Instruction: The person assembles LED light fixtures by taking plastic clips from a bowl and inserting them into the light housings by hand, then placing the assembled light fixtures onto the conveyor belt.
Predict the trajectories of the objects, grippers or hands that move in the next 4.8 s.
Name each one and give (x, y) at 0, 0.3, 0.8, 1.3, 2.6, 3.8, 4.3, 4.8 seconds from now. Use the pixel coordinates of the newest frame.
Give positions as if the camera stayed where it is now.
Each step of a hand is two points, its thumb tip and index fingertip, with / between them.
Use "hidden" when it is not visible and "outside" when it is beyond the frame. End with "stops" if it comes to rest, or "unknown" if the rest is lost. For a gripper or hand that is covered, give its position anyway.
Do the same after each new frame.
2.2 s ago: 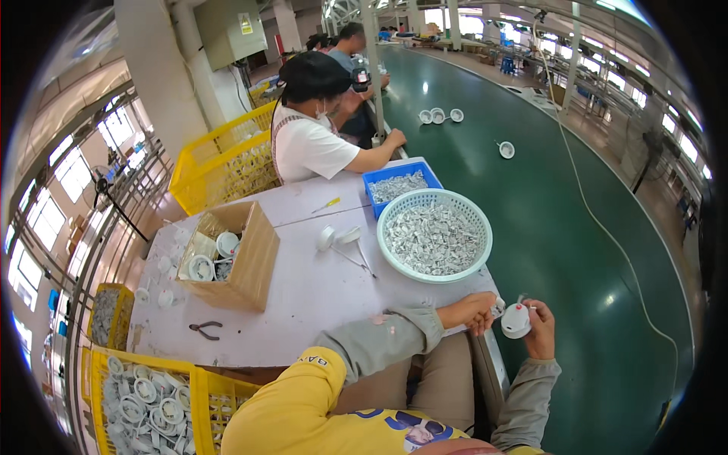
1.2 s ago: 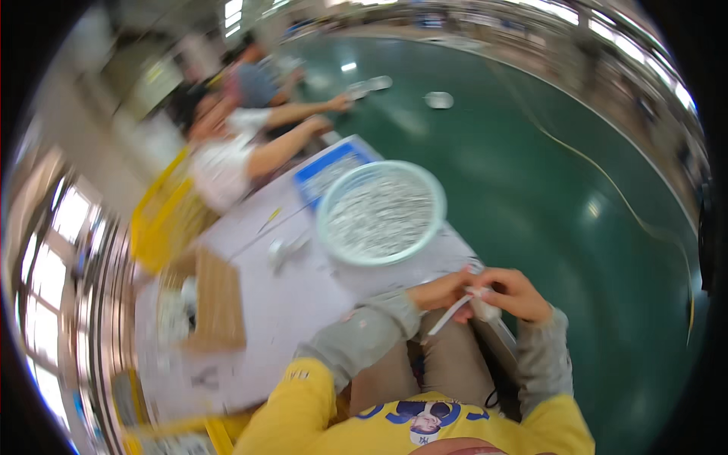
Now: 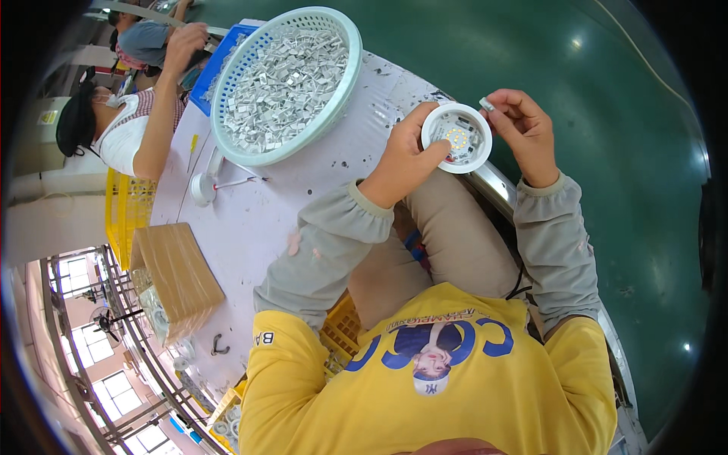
round white LED light housing: (456, 139) (459, 142) (463, 158) (467, 155) (466, 170) (467, 171) (468, 176) (461, 172)
left hand: (451, 148)/(456, 115) (454, 152)/(461, 121) (456, 160)/(465, 133) (461, 144)/(466, 132) (471, 164)/(465, 147) (473, 167)/(468, 152) (473, 154)/(463, 160) (459, 140)/(457, 156)
right hand: (492, 113)/(487, 99) (490, 111)/(490, 90) (492, 113)/(494, 93) (486, 136)/(482, 125) (493, 145)/(478, 140) (485, 170)/(481, 160) (484, 169)/(482, 163) (474, 163)/(468, 161)

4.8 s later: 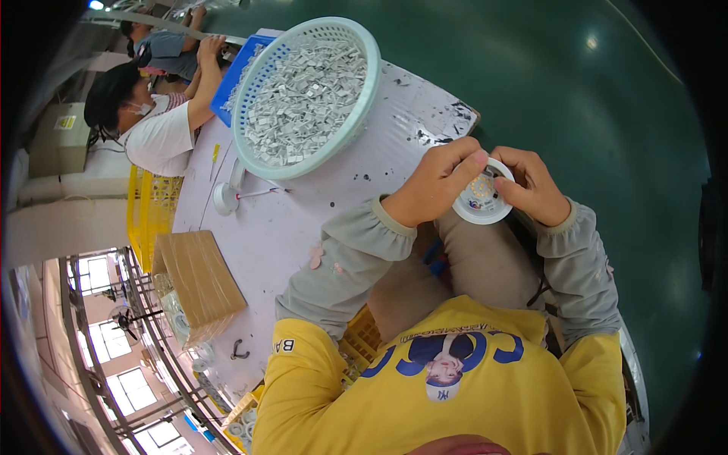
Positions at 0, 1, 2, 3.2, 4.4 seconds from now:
left hand: (480, 159)/(478, 174) (482, 163)/(481, 179) (484, 172)/(485, 185) (477, 158)/(473, 175) (483, 174)/(480, 185)
right hand: (495, 182)/(489, 180) (498, 185)/(497, 186) (502, 190)/(502, 194) (496, 177)/(496, 175) (499, 191)/(502, 191)

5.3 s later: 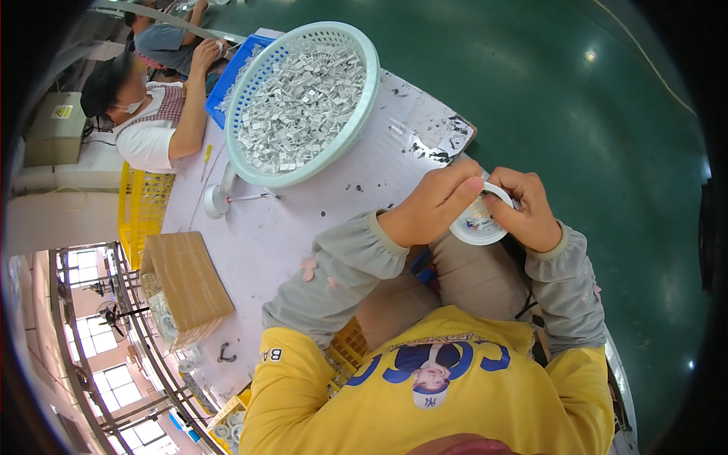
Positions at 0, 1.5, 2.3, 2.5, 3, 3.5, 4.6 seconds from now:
round white LED light housing: (480, 214) (488, 200) (515, 181) (519, 183) (504, 195) (494, 181) (484, 200)
small white plastic clip: hidden hidden hidden hidden hidden (367, 68) (505, 165)
left hand: (475, 182)/(478, 192) (496, 178)/(487, 180) (518, 162)/(512, 160) (521, 164)/(513, 170) (507, 170)/(494, 176) (486, 153)/(491, 162) (482, 172)/(486, 187)
right hand: (488, 202)/(493, 202) (503, 121)/(500, 134) (166, 221)/(172, 210) (324, 97)/(306, 87) (343, 98)/(347, 83) (376, 62)/(359, 67) (505, 151)/(502, 156)

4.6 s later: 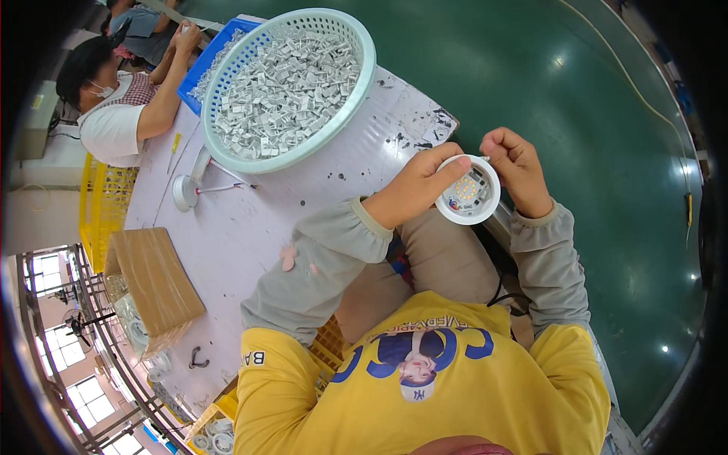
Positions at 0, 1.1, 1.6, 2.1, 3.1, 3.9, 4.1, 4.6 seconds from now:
round white LED light housing: (468, 190) (471, 185) (470, 193) (466, 189) (463, 202) (459, 213) (462, 204) (459, 175)
left hand: (467, 164)/(469, 178) (460, 162)/(459, 164) (465, 173)/(466, 170) (461, 171)/(464, 167) (462, 172)/(456, 180) (462, 182)/(454, 194) (464, 177)/(460, 187) (437, 140)/(462, 151)
right hand: (486, 145)/(482, 150) (486, 171)/(482, 158) (487, 177)/(480, 167) (484, 184)/(483, 164) (475, 190)/(476, 188) (471, 202)/(478, 202) (472, 193)/(476, 195) (485, 167)/(476, 137)

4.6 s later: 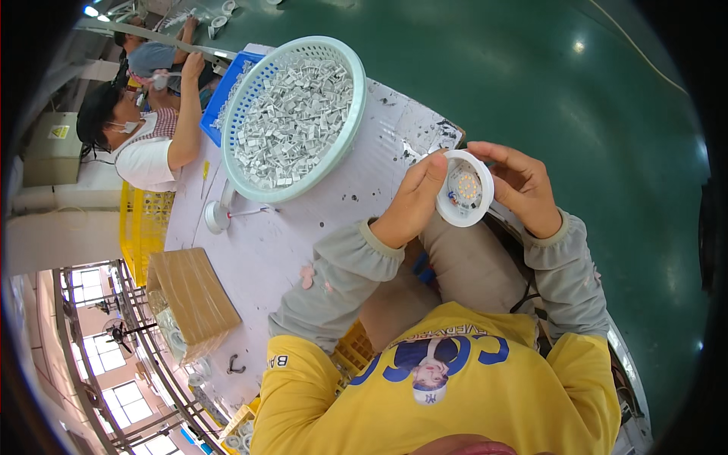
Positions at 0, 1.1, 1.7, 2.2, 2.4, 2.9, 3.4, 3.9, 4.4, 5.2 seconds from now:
round white LED light housing: (463, 188) (443, 178) (334, 327) hidden hidden hidden hidden hidden hidden hidden
round white LED light housing: (217, 216) (217, 216) (217, 216) (217, 216) (217, 216) (217, 216) (226, 213) (227, 255) (247, 307) (434, 283)
small white plastic clip: hidden hidden hidden hidden hidden hidden hidden hidden (303, 199) (476, 209)
left hand: (437, 154)/(467, 161) (434, 146)/(458, 156) (308, 329)/(322, 326) outside outside (248, 308)/(238, 304) (234, 215)/(236, 210) (240, 252)/(231, 250) (240, 292)/(244, 285) (428, 261)/(423, 240)
right hand: (488, 176)/(477, 146) (471, 197)/(479, 175) (466, 152)/(460, 167) (434, 135)/(436, 150) (322, 82)/(326, 81) (342, 97)/(339, 91) (342, 99)/(343, 91) (333, 97)/(332, 90) (301, 196)/(296, 204) (486, 204)/(471, 205)

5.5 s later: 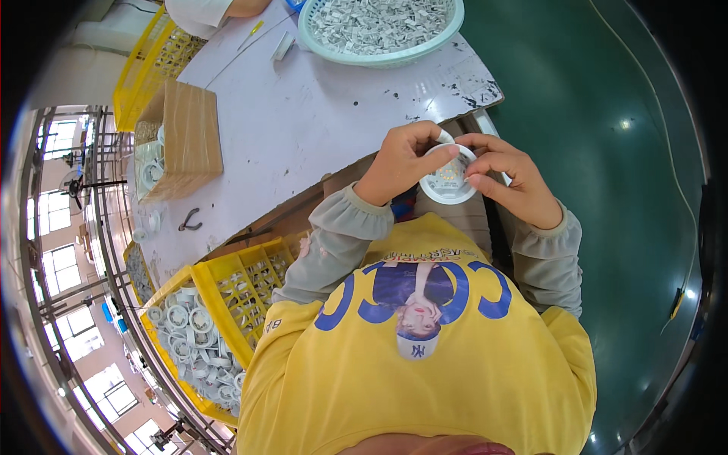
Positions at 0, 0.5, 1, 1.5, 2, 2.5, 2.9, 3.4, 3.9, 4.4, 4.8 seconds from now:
round white LED light housing: (449, 174) (470, 139) (374, 144) (403, 164) (424, 169) (448, 176) (455, 178) (455, 181) (456, 186) stops
small white plastic clip: (506, 143) (513, 143) (521, 143) (489, 144) (484, 152) hidden hidden hidden hidden hidden hidden
left hand: (450, 152)/(450, 145) (458, 153)/(450, 128) (373, 128)/(398, 114) (410, 151)/(417, 135) (420, 150)/(427, 158) (446, 167)/(446, 163) (460, 173)/(455, 161) (461, 176)/(458, 161) (462, 178)/(458, 164) (463, 183)/(459, 170) (464, 183)/(459, 171)
right hand: (479, 175)/(473, 172) (481, 143)/(481, 134) (535, 137)/(523, 134) (498, 149)/(485, 134) (494, 152)/(487, 144) (465, 152)/(460, 155) (474, 159)/(469, 153) (473, 164)/(468, 157) (473, 170)/(467, 163) (478, 169)/(470, 163) (473, 177)/(468, 168)

